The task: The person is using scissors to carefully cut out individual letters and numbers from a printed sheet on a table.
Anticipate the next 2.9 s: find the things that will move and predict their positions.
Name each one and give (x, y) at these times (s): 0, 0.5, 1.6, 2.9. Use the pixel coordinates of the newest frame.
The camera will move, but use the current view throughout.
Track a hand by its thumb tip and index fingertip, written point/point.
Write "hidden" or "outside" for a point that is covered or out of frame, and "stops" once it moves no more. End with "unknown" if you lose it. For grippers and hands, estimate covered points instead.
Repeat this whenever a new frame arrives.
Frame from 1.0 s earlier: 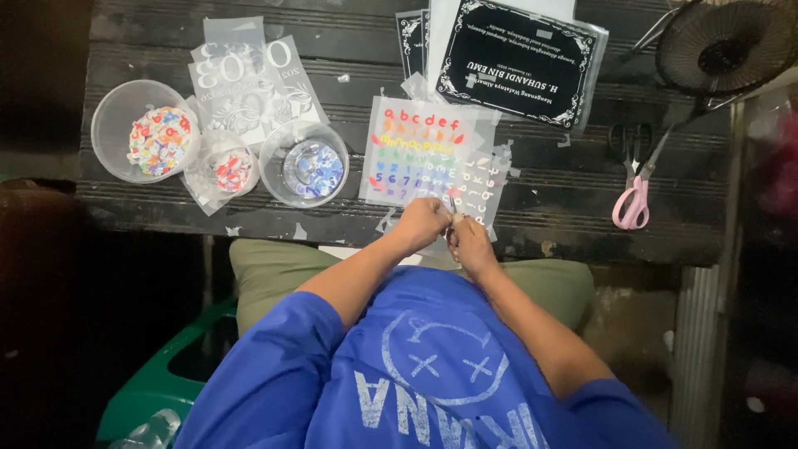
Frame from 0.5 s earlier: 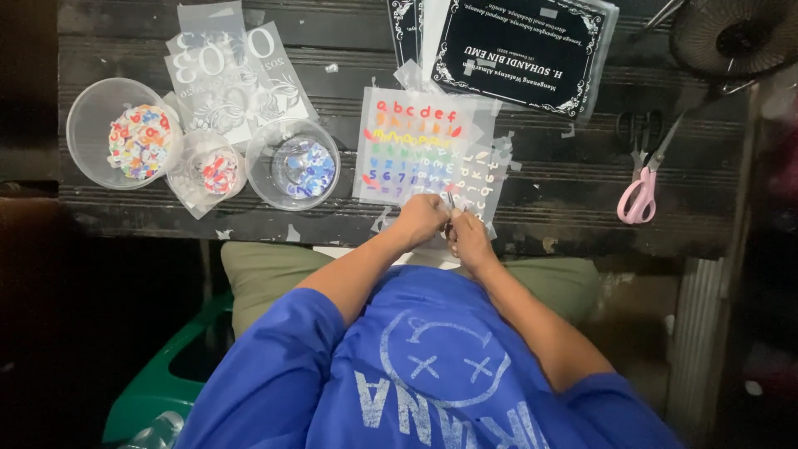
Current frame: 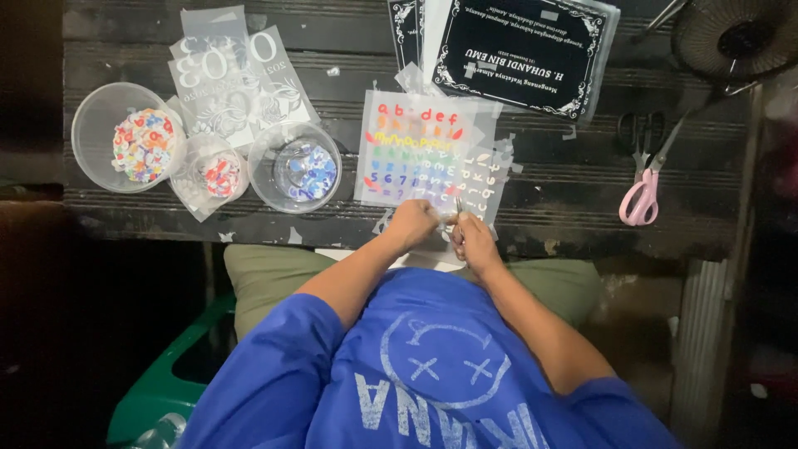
small scissors: (459, 222) (469, 235) (469, 221) (468, 225)
small translucent film piece: (443, 217) (425, 182) (411, 80) (406, 73)
left hand: (437, 220)/(433, 221) (425, 198)/(414, 178) (401, 111)/(399, 83) (377, 174)/(381, 170)

